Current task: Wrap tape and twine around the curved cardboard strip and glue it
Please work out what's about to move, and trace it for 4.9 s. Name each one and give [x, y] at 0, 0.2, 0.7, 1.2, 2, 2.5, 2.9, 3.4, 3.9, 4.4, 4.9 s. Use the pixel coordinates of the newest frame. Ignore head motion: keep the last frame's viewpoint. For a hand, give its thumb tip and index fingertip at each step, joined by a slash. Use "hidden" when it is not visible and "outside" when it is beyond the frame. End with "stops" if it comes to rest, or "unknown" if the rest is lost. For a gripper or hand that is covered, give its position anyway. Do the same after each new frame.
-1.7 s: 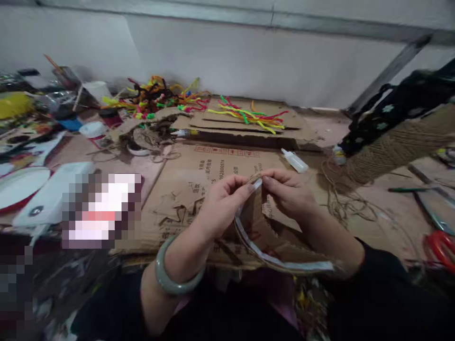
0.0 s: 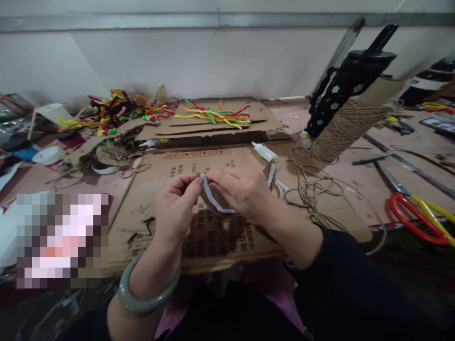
curved cardboard strip with white tape: [231, 205] [228, 203] [251, 164] [252, 162] [252, 162] [252, 162] [228, 203] [233, 209] [232, 212] [233, 214] [234, 217]
left hand: [202, 177]/[199, 180] [201, 176]/[199, 179] [207, 180]/[202, 181] [209, 182]/[206, 182] [212, 186]/[209, 182] [212, 186]/[210, 182] [208, 180]/[206, 178] stops
right hand: [210, 184]/[205, 180] [213, 182]/[209, 181] [212, 181]/[206, 177] [215, 178]/[208, 181] [215, 178]/[210, 180] [216, 178]/[211, 181] [218, 176]/[210, 177] [214, 178]/[211, 180] stops

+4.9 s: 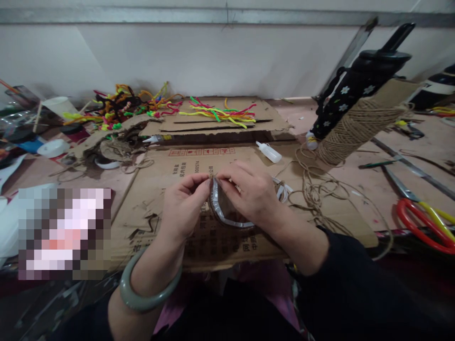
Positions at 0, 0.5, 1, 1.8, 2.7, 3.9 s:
curved cardboard strip with white tape: [238, 217] [236, 217] [242, 214] [239, 243] [229, 239] [232, 242]
left hand: [215, 179]/[212, 177] [211, 179]/[209, 177] [196, 168]/[193, 169] [209, 175]/[203, 177] [212, 180]/[214, 181] [215, 183]/[215, 184]
right hand: [220, 178]/[217, 182] [216, 181]/[218, 185] [275, 131]/[263, 126] [210, 184]/[207, 176] [211, 180]/[213, 173] [210, 184]/[214, 178]

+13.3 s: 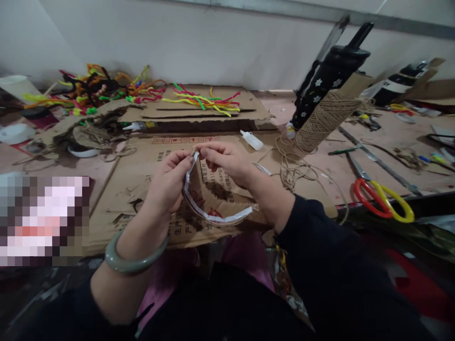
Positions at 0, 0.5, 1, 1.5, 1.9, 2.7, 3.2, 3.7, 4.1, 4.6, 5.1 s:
curved cardboard strip with white tape: [212, 206] [209, 207] [212, 205] [210, 206] [217, 203] [221, 204] [220, 203] [222, 204] [222, 205] [223, 204] [219, 204]
right hand: [196, 150]/[192, 152] [197, 161]/[193, 152] [197, 154]/[196, 147] [194, 160]/[188, 156] stops

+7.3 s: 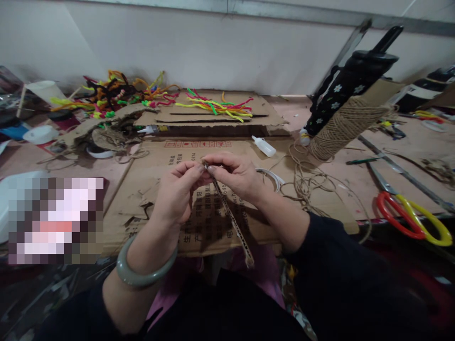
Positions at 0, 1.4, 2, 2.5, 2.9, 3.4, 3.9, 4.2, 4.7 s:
right hand: [208, 169]/[199, 163] [209, 170]/[200, 164] [209, 169]/[201, 163] [209, 169]/[200, 163] [208, 169]/[199, 163] [209, 169]/[199, 163] [209, 170]/[199, 164] [208, 170]/[198, 164] [212, 162]/[207, 155]

